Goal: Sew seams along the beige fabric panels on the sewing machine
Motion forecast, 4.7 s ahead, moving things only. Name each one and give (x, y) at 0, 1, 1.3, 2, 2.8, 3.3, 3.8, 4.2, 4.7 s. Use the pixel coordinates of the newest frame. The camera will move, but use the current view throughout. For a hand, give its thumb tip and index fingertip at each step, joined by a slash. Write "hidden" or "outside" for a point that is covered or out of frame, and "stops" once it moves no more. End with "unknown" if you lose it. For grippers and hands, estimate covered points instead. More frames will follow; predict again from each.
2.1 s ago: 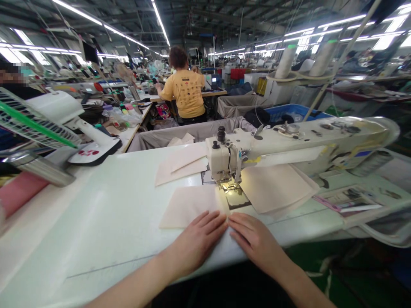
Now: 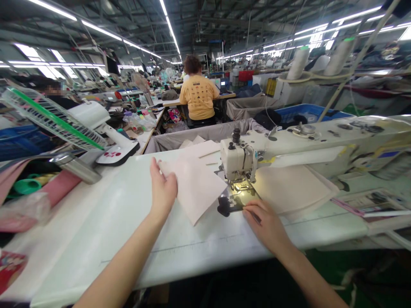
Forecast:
beige fabric panel: hidden (218, 215) (217, 208) (217, 205) (212, 176) (204, 177) (197, 171) stops
beige fabric panel: (294, 188) (294, 188) (294, 188) (294, 188) (294, 188) (294, 186) (293, 193) (251, 234) (225, 220)
right hand: (246, 211)/(243, 213) (237, 210)/(232, 203) (235, 205)/(232, 199) (244, 222)/(237, 216) (249, 192)/(246, 189) (259, 188)/(259, 188) (266, 194)/(266, 202) (238, 263)/(233, 256) (248, 234)/(241, 229)

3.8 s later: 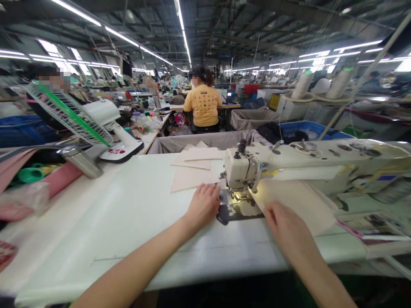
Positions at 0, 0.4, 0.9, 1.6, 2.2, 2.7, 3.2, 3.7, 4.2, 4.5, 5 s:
beige fabric panel: (292, 205) (250, 244) (224, 227) (226, 221) (220, 225) (212, 214) (212, 212) (210, 206) (206, 186) (204, 184) (199, 192)
left hand: (218, 200)/(221, 185) (224, 266)/(240, 249) (204, 224)/(209, 228) (203, 216)/(198, 222) (233, 230)/(237, 212) (227, 220)/(231, 204) (226, 218)/(230, 201) (229, 238)/(241, 230) (224, 205)/(234, 201) (223, 200)/(232, 196) (217, 201)/(219, 191)
right hand: (266, 205)/(266, 213) (235, 273)/(230, 265) (246, 244)/(239, 238) (241, 218)/(238, 216) (242, 225)/(237, 219) (234, 215)/(229, 208) (234, 215)/(229, 206) (243, 232)/(236, 225) (234, 208)/(232, 205) (236, 213)/(233, 206) (243, 216)/(240, 213)

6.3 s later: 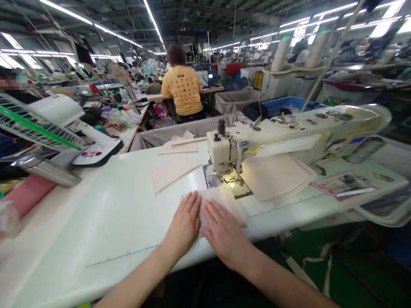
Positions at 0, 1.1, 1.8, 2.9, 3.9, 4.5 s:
beige fabric panel: (212, 210) (202, 201) (201, 201) (196, 185) (191, 172) (187, 161)
beige fabric panel: (277, 176) (277, 176) (277, 176) (277, 176) (279, 174) (272, 196)
left hand: (194, 216)/(203, 197) (219, 205)/(223, 189) (219, 205)/(224, 190) (215, 206)/(225, 197) (215, 190)/(217, 178) (221, 206)/(229, 189)
right hand: (202, 226)/(201, 207) (225, 204)/(220, 190) (225, 204)/(221, 191) (228, 204)/(223, 197) (244, 180)/(246, 178) (241, 207)/(242, 215)

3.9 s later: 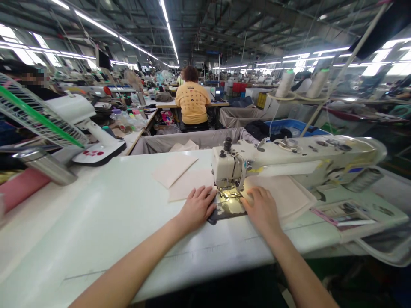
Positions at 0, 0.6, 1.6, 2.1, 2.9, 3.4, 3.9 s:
beige fabric panel: (191, 183) (192, 169) stops
beige fabric panel: (280, 195) (272, 219) (216, 226) (214, 227) (202, 219) (201, 216) (198, 215)
left hand: (214, 204)/(217, 192) (219, 223)/(229, 205) (198, 223)/(195, 226) (197, 224)/(195, 226) (217, 227)/(220, 207) (215, 221)/(219, 202) (214, 245)/(231, 236)
right hand: (245, 197)/(247, 195) (240, 226)/(240, 236) (232, 223)/(236, 205) (237, 222)/(234, 225) (226, 218)/(219, 214) (223, 213)/(218, 210) (234, 237)/(226, 230)

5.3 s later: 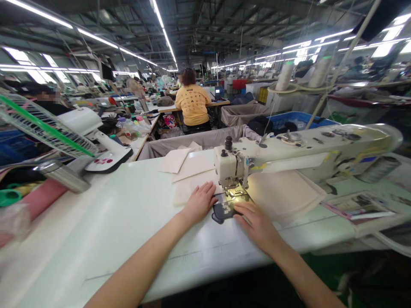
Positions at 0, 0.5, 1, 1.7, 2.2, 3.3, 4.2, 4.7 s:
beige fabric panel: (195, 188) (194, 196) (200, 225) (208, 217) (207, 215) (198, 184) (190, 174) (190, 174)
beige fabric panel: (287, 194) (287, 194) (287, 194) (287, 194) (287, 194) (287, 191) (282, 195) (231, 248)
left hand: (215, 199)/(216, 189) (178, 193)/(171, 173) (208, 232)/(215, 213) (224, 215)/(230, 204) (223, 217)/(230, 206) (219, 201)/(227, 195) (217, 202)/(219, 188) (208, 270)/(222, 262)
right hand: (236, 215)/(231, 209) (239, 211)/(234, 208) (220, 229)/(216, 216) (232, 218)/(228, 210) (231, 225)/(230, 212) (248, 198)/(248, 193) (257, 202)/(260, 210) outside/(237, 262)

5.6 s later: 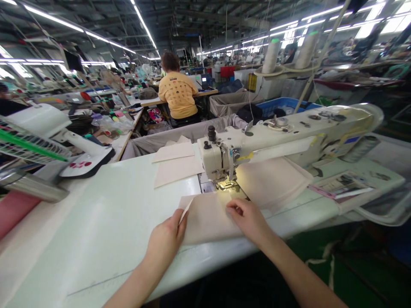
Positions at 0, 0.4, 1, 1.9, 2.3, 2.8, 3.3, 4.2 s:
beige fabric panel: (211, 216) (210, 214) (211, 214) (197, 213) (197, 211) (193, 210) (189, 189) (182, 184)
left hand: (183, 217)/(184, 221) (183, 214)/(180, 217) (184, 210)/(181, 215) (215, 210)/(218, 196) (214, 208)/(217, 194) (223, 238)/(232, 224) (215, 210)/(222, 202) (206, 193)/(203, 181)
right hand: (230, 209)/(228, 211) (230, 203)/(227, 206) (231, 202)/(228, 205) (222, 200)/(217, 200) (222, 199)/(216, 199) (235, 228)/(226, 223) (224, 203)/(219, 203) (230, 204)/(223, 202)

